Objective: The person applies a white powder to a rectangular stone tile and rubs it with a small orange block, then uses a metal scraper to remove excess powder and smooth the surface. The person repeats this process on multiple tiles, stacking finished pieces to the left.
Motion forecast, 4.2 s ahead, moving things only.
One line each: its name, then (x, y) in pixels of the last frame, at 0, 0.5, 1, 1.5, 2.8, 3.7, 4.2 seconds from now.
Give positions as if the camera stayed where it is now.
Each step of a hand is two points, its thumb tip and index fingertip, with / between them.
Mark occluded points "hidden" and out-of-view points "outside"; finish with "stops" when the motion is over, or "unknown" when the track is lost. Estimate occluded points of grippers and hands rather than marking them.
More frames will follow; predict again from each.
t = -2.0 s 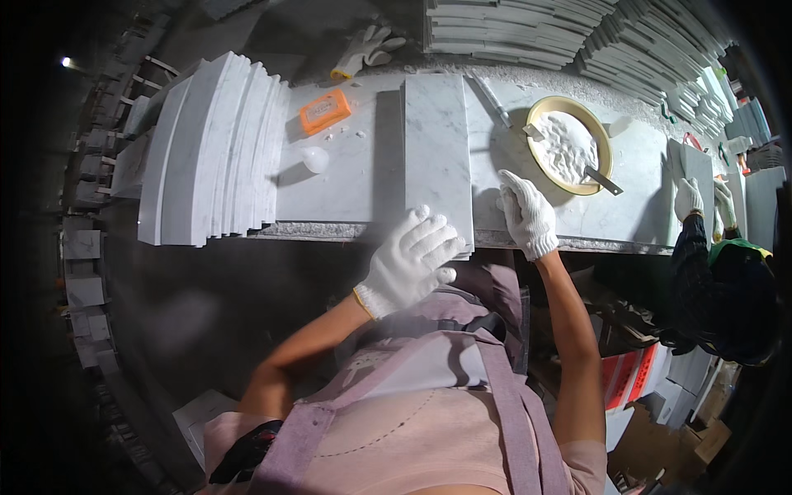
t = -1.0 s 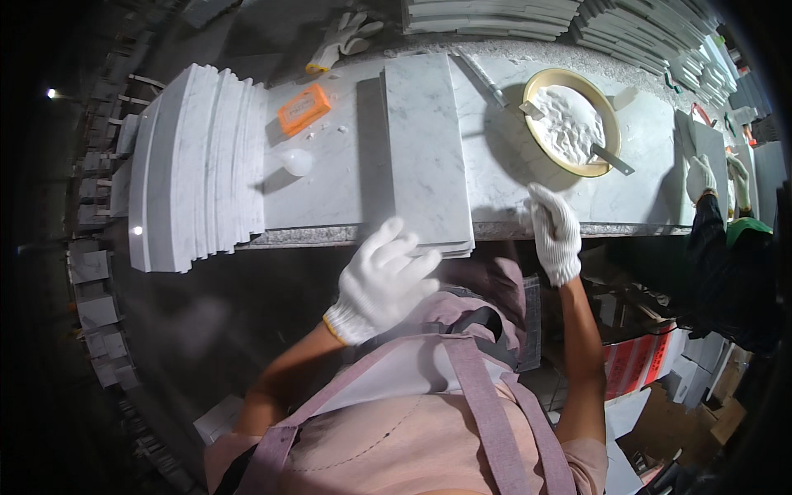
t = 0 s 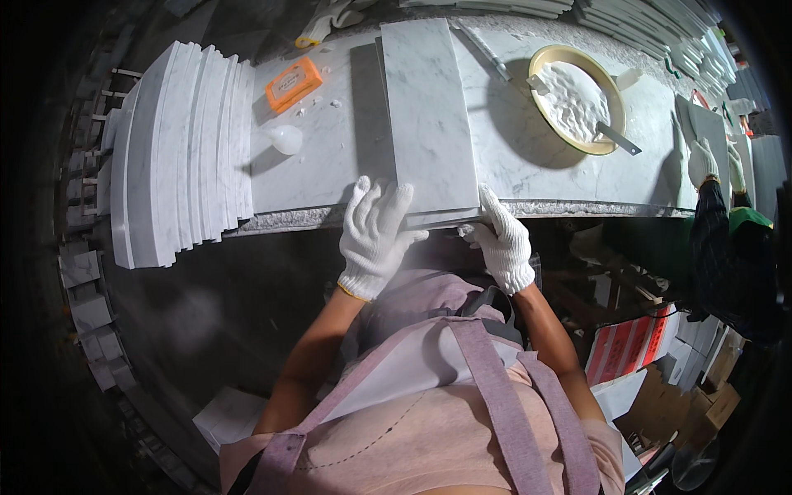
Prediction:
orange sanding block: (293, 84) (293, 84) (293, 84) (293, 84) (293, 84) (293, 88) (307, 37)
left hand: (420, 235)/(401, 188) (416, 228)/(395, 188) (427, 247)/(427, 223) (387, 221)/(383, 195) (431, 54)/(418, 30) (326, 79)/(319, 37) (315, 47)/(313, 4)
right hand: (471, 221)/(470, 211) (517, 242)/(516, 225) (516, 268)/(508, 264) (494, 255)/(486, 248) (460, 226)/(482, 187) (519, 199)/(527, 172) (533, 233)/(535, 213)

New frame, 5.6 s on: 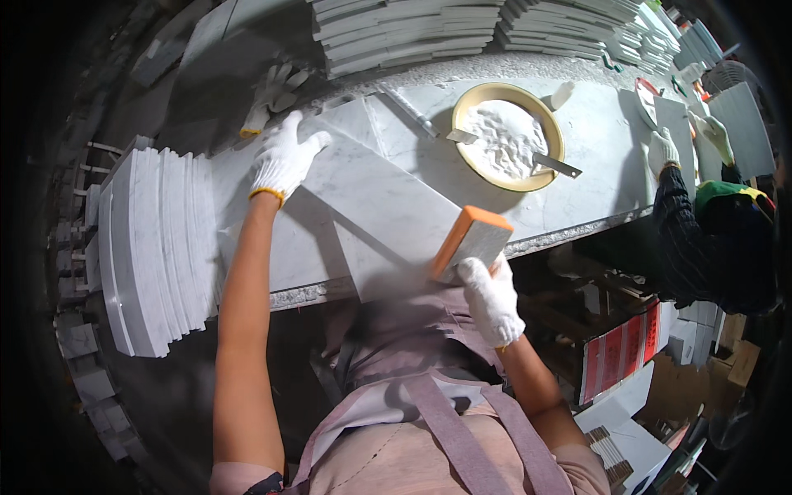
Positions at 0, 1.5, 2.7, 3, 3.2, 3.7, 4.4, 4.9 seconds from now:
rectangular marble tile: (381, 198) (397, 210) (393, 211) (393, 211) (393, 211) (393, 211) (377, 243) (379, 220)
orange sanding block: (471, 244) (487, 292) (575, 223) (565, 201) (558, 197) stops
left hand: (329, 135)/(295, 110) (439, 267)/(465, 211) (440, 291)/(473, 233) (466, 373)/(486, 352) (432, 313)/(439, 298) (330, 241)/(318, 226) (326, 193)/(318, 191) (353, 168)/(340, 144)
right hand: (463, 262)/(465, 242) (485, 285)/(522, 257) (563, 231)/(612, 210) (554, 211)/(591, 192) (549, 214)/(581, 188) (546, 238)/(551, 219) (430, 318)/(430, 311) (392, 328)/(388, 309)

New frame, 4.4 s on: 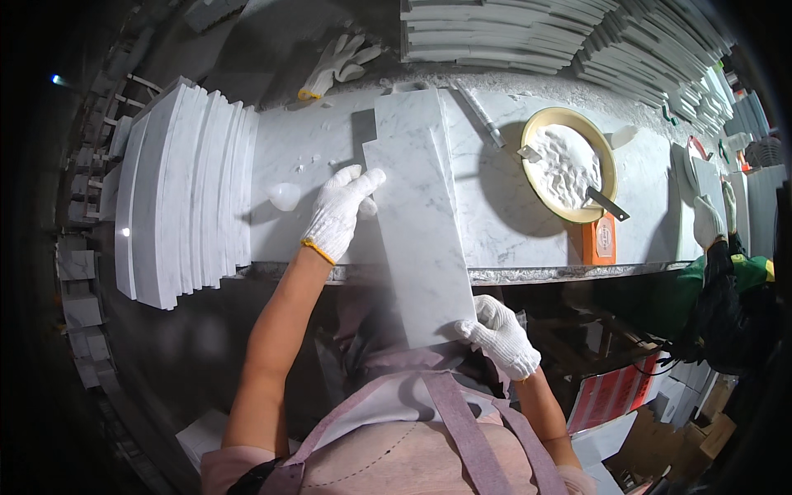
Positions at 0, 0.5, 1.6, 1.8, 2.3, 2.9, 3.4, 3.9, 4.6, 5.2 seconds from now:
rectangular marble tile: (421, 238) (433, 216) (446, 241) stops
long metal scraper blade: (608, 204) (608, 204) (608, 204) (606, 202) (560, 189) (555, 191) (517, 176) (514, 172) (511, 173) (516, 165)
left hand: (380, 175)/(367, 171) (428, 159)/(414, 130) (428, 194)/(433, 179) (429, 198)/(430, 182) (425, 206)/(420, 184) (435, 199)/(431, 185) (443, 197)/(438, 184) (443, 198)/(438, 185) (442, 198)/(434, 184) (444, 191)/(435, 181)
right hand: (458, 324)/(458, 317) (416, 326)/(415, 305) (615, 210)/(621, 198) (619, 218)/(619, 207) (576, 203)/(578, 196) (581, 204)/(571, 196) (552, 187)/(546, 178) (548, 186)/(544, 175) (548, 189)/(545, 173) (553, 191)/(546, 171)

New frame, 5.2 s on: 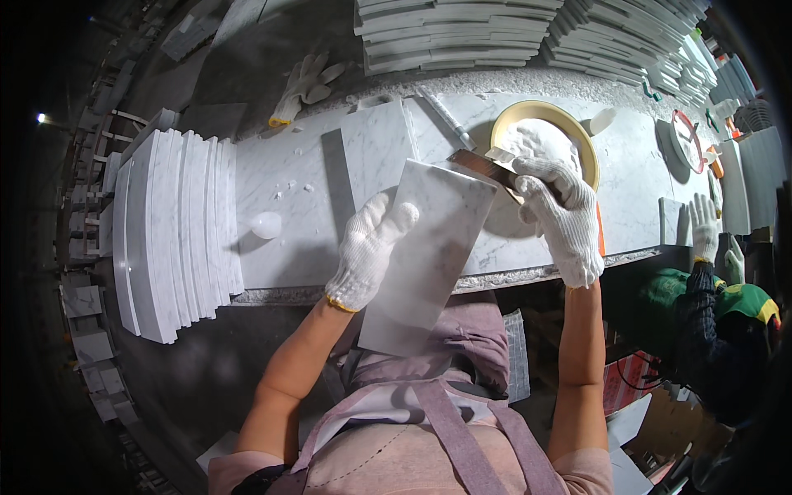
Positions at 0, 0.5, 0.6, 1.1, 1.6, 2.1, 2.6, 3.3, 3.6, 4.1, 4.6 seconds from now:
rectangular marble tile: (424, 255) (422, 256) (421, 256) (420, 258) (420, 267) (433, 269) (423, 267) (424, 260) stops
long metal scraper blade: (485, 168) (475, 181) (483, 184) (581, 194) (584, 201) stops
small translucent squeeze bottle: (265, 225) (265, 225) (265, 225) (265, 225) (265, 225) (265, 225) (242, 212) (505, 195) (499, 191) (496, 190) (492, 188)
left hand: (412, 205)/(407, 194) (411, 203)/(409, 194) (412, 203)/(412, 194) (412, 195)/(417, 188) (416, 191)/(423, 189) (394, 198)/(423, 182) (416, 195)/(420, 180) (422, 194)/(413, 187) (422, 194)/(421, 190) stops
right hand: (526, 191)/(517, 171) (508, 188)/(501, 174) (523, 191)/(516, 179) (597, 201)/(596, 193) (439, 239)/(431, 202) (269, 222)/(274, 205) (248, 232)/(266, 203) (515, 193)/(515, 172) (505, 184)/(507, 165) (503, 187)/(498, 169) (502, 183)/(495, 167)

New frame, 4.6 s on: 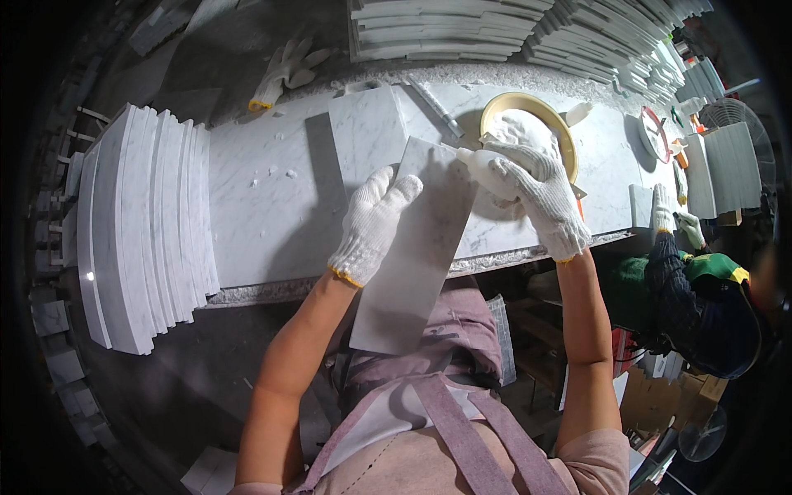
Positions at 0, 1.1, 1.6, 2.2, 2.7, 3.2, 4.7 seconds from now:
rectangular marble tile: (413, 245) (415, 244) (415, 245) (416, 241) (416, 243) (413, 245) (418, 205)
long metal scraper blade: (566, 185) (566, 185) (566, 185) (566, 185) (566, 185) (566, 185) (552, 174)
small translucent squeeze bottle: (488, 171) (497, 166) (531, 81) (461, 98) (464, 91) stops
left hand: (416, 179)/(409, 174) (415, 176)/(408, 173) (412, 179)/(410, 173) (417, 181)/(389, 175) (416, 180)/(412, 171) (412, 212)/(394, 208) (480, 170)/(467, 170)
right hand: (498, 165)/(487, 151) (509, 168)/(499, 146) (526, 89)/(510, 79) (455, 97)/(461, 83) (527, 79)/(554, 51) (579, 195)/(593, 175) (570, 178)/(562, 172)

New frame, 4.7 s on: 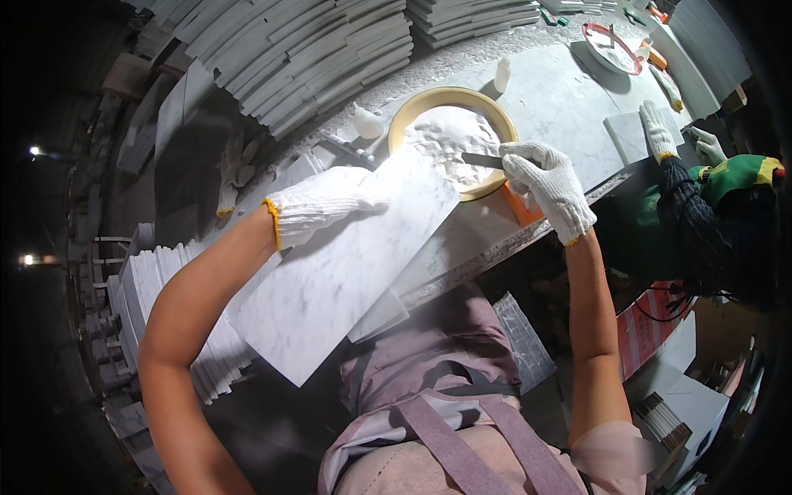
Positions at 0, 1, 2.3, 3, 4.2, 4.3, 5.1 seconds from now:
rectangular marble tile: (346, 260) (339, 249) (295, 239) (346, 283) stops
long metal scraper blade: (486, 161) (452, 147) (485, 140) (482, 253) (471, 216) (458, 215) (409, 222)
left hand: (390, 203)/(387, 204) (393, 187)/(389, 186) (395, 170)/(395, 155) (361, 272)/(356, 236) (454, 326)/(456, 276) (439, 319)/(425, 263) (412, 299)/(370, 228)
right hand: (504, 157)/(500, 152) (482, 149)/(477, 137) (511, 151)/(508, 130) (476, 274)/(465, 273) (483, 241)/(487, 213) (477, 238)/(477, 213) (444, 226)/(428, 210)

